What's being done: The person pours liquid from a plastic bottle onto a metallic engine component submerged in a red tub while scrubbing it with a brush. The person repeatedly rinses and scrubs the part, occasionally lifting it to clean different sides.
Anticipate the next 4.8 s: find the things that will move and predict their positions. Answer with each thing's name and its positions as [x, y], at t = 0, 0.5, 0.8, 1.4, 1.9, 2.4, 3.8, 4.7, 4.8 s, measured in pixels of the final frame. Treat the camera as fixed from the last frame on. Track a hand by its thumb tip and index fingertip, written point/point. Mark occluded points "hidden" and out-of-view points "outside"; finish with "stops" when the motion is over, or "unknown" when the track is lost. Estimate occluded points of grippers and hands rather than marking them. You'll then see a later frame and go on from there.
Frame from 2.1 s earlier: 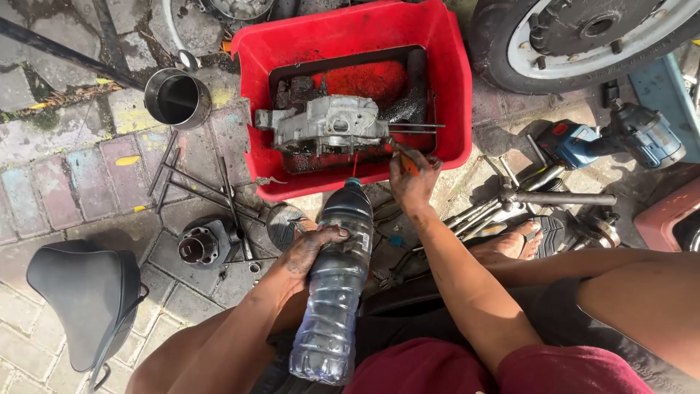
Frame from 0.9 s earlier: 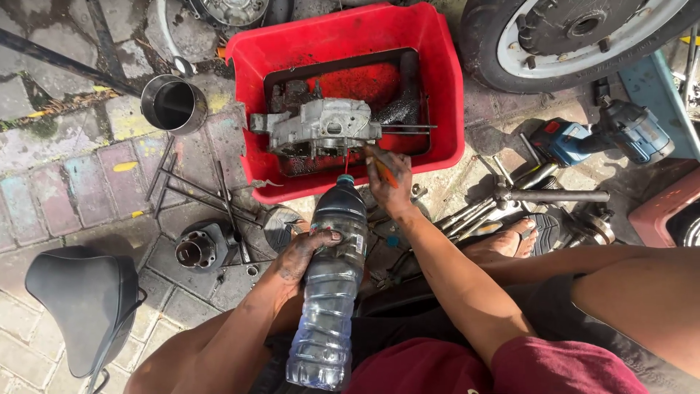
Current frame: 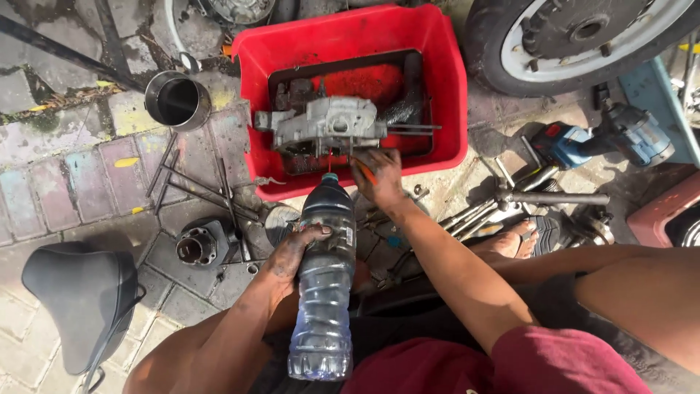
clear plastic bottle: [325, 279] [343, 284] [334, 286] [326, 288] [349, 286] [373, 263] [379, 231] [392, 208] [398, 206]
orange-handled brush: [364, 170] [391, 170] [380, 166] [343, 165] [395, 164] [426, 146] [419, 75] [411, 84] [409, 86]
left hand: [327, 230]/[330, 236] [364, 237]/[355, 243] [345, 237]/[344, 244] [324, 235]/[329, 239] [361, 234]/[364, 237] [379, 223]/[376, 226] [382, 184]/[385, 190] [384, 180]/[391, 187] [387, 183]/[394, 187]
right hand: [349, 163]/[349, 161] [382, 160]/[381, 159] [368, 163]/[366, 158] [330, 166]/[328, 174] [381, 160]/[380, 148] [416, 136]/[406, 136] [407, 83]/[407, 82] [397, 99]/[406, 96] [396, 96]/[400, 99]

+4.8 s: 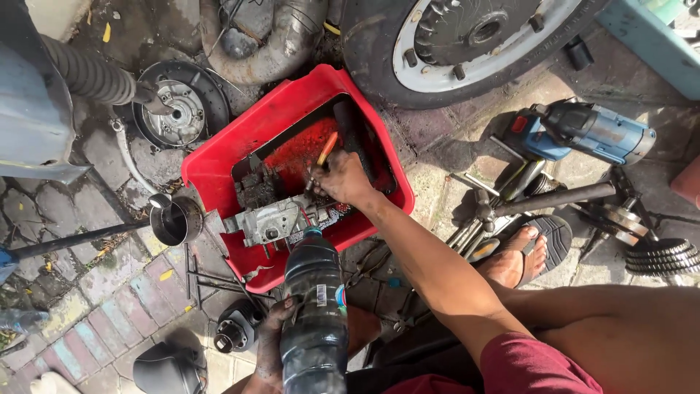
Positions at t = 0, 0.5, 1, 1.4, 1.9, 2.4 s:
left hand: [295, 302]/[309, 297] [287, 305]/[322, 306] [294, 307]/[317, 306] [294, 301]/[321, 299] [289, 302]/[316, 307] [293, 298]/[318, 297]
right hand: [313, 173]/[316, 177] [315, 170]/[322, 172] [312, 160]/[323, 171] [312, 171]/[317, 177] [308, 172]/[315, 176] [313, 179]/[326, 190]

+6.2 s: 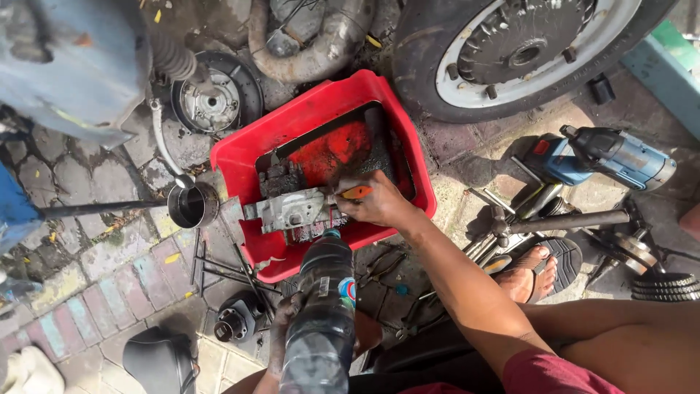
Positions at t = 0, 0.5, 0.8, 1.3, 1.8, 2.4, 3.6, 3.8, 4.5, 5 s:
clear plastic bottle: [322, 317] [313, 338] [266, 355] [229, 379] [231, 369] [273, 326] [265, 317] [254, 318] [193, 328] [190, 333]
orange-handled brush: [350, 194] [351, 189] [335, 184] [310, 209] [316, 207] [300, 210] [285, 218] [251, 215] [249, 214] [244, 211]
left hand: [335, 366]/[349, 362] [298, 311]/[320, 312] [272, 327]/[282, 320] [250, 326]/[264, 317] [220, 334]/[243, 320] [276, 279]/[283, 251] [258, 265]/[266, 254] [257, 272]/[261, 264] [218, 292]/[218, 299] [214, 299]/[207, 298]
right hand: [334, 206]/[339, 207] [349, 197]/[345, 202] [328, 191]/[325, 195] [305, 221]/[310, 217] [307, 222]/[308, 213] [291, 227]/[299, 219] [272, 236]/[279, 226] [248, 240]/[254, 227] [250, 231]/[264, 220] [248, 225]/[262, 217]

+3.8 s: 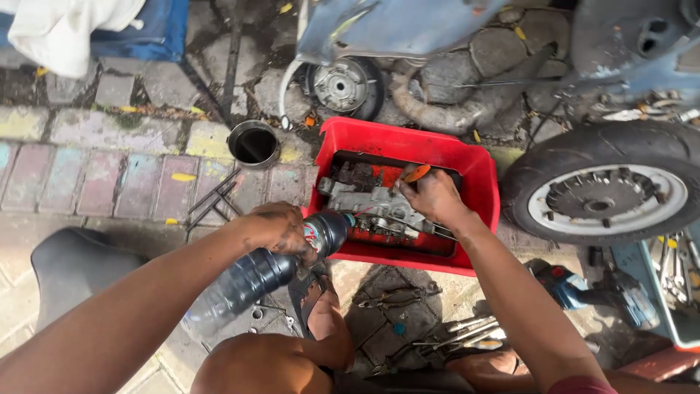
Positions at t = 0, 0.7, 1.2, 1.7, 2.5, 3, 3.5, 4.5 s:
clear plastic bottle: [262, 274] [234, 243] [226, 246] [226, 237] [226, 224] [214, 223] [209, 211] [208, 222]
orange-handled brush: [411, 177] [369, 178] [353, 174] [348, 169] [368, 158] [352, 167] [336, 172] [339, 177]
left hand: [298, 233]/[301, 229] [288, 223]/[280, 231] [278, 228]/[264, 224] [276, 223]/[266, 217] [272, 209]/[271, 209] [272, 202]/[267, 207] [269, 195]/[262, 200] [262, 204]/[265, 198]
right hand: [395, 194]/[397, 189] [362, 191]/[374, 191] [352, 186]/[363, 188] [350, 185]/[347, 181] [365, 169]/[374, 171] [351, 184]/[358, 182] [331, 191]/[348, 187] [335, 192]/[335, 190]

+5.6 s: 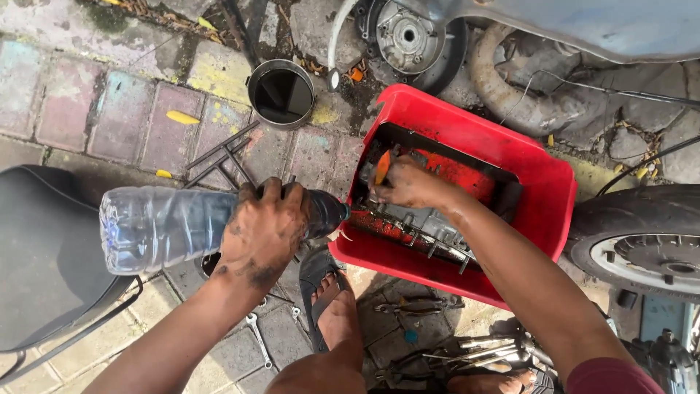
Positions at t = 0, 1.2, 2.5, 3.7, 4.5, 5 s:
clear plastic bottle: [219, 224] [212, 227] [215, 229] [225, 239] [232, 240] [226, 234]
orange-handled brush: [381, 173] [363, 186] [362, 179] [373, 172] [370, 164] [361, 164]
left hand: [303, 215]/[303, 202] [307, 214]/[299, 184] [318, 203]/[317, 179] [306, 219]/[304, 209] [317, 219]/[310, 210] [311, 212]/[305, 206]
right hand: [378, 193]/[393, 191] [365, 196]/[363, 177] [358, 196]/[366, 196] [372, 198]/[391, 199] [370, 190]/[383, 187] [363, 190]/[375, 186]

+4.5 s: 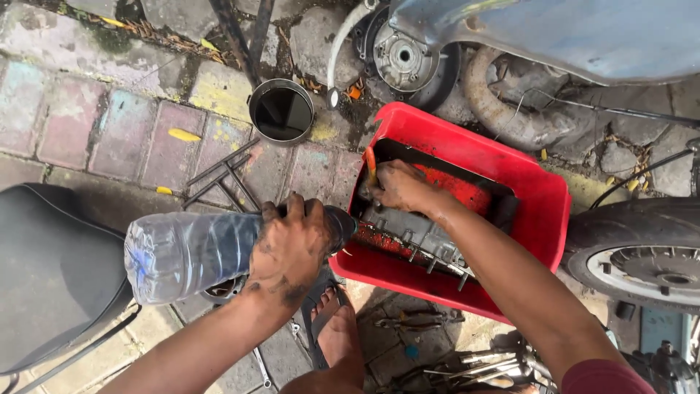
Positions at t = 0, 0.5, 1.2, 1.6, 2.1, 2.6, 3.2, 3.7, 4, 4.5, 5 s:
clear plastic bottle: [234, 246] [228, 240] [221, 238] [223, 241] [222, 225] [221, 225] [222, 224] [230, 230] [242, 224] [239, 221] [231, 226]
orange-handled brush: [372, 172] [362, 172] [364, 183] [395, 165] [391, 169] [385, 168] [380, 175] [399, 178] [396, 189] [392, 174] [386, 170]
left hand: [319, 226]/[312, 217] [313, 219]/[307, 213] [304, 213]/[301, 204] [314, 204]/[311, 195] [307, 197]/[292, 189] [296, 199]/[298, 179] [303, 208]/[297, 192] [303, 202]/[303, 192] [317, 206]/[312, 198] [318, 198]/[308, 196] [308, 179]/[300, 180]
right hand: [371, 197]/[384, 195] [365, 197]/[376, 194] [360, 200]/[373, 202] [387, 189]/[390, 182] [392, 166]/[380, 171] [366, 191]/[367, 190] [384, 175]/[370, 178] [382, 188]/[387, 191] [387, 200]/[387, 195] [383, 191]/[391, 185] [382, 183]/[387, 181]

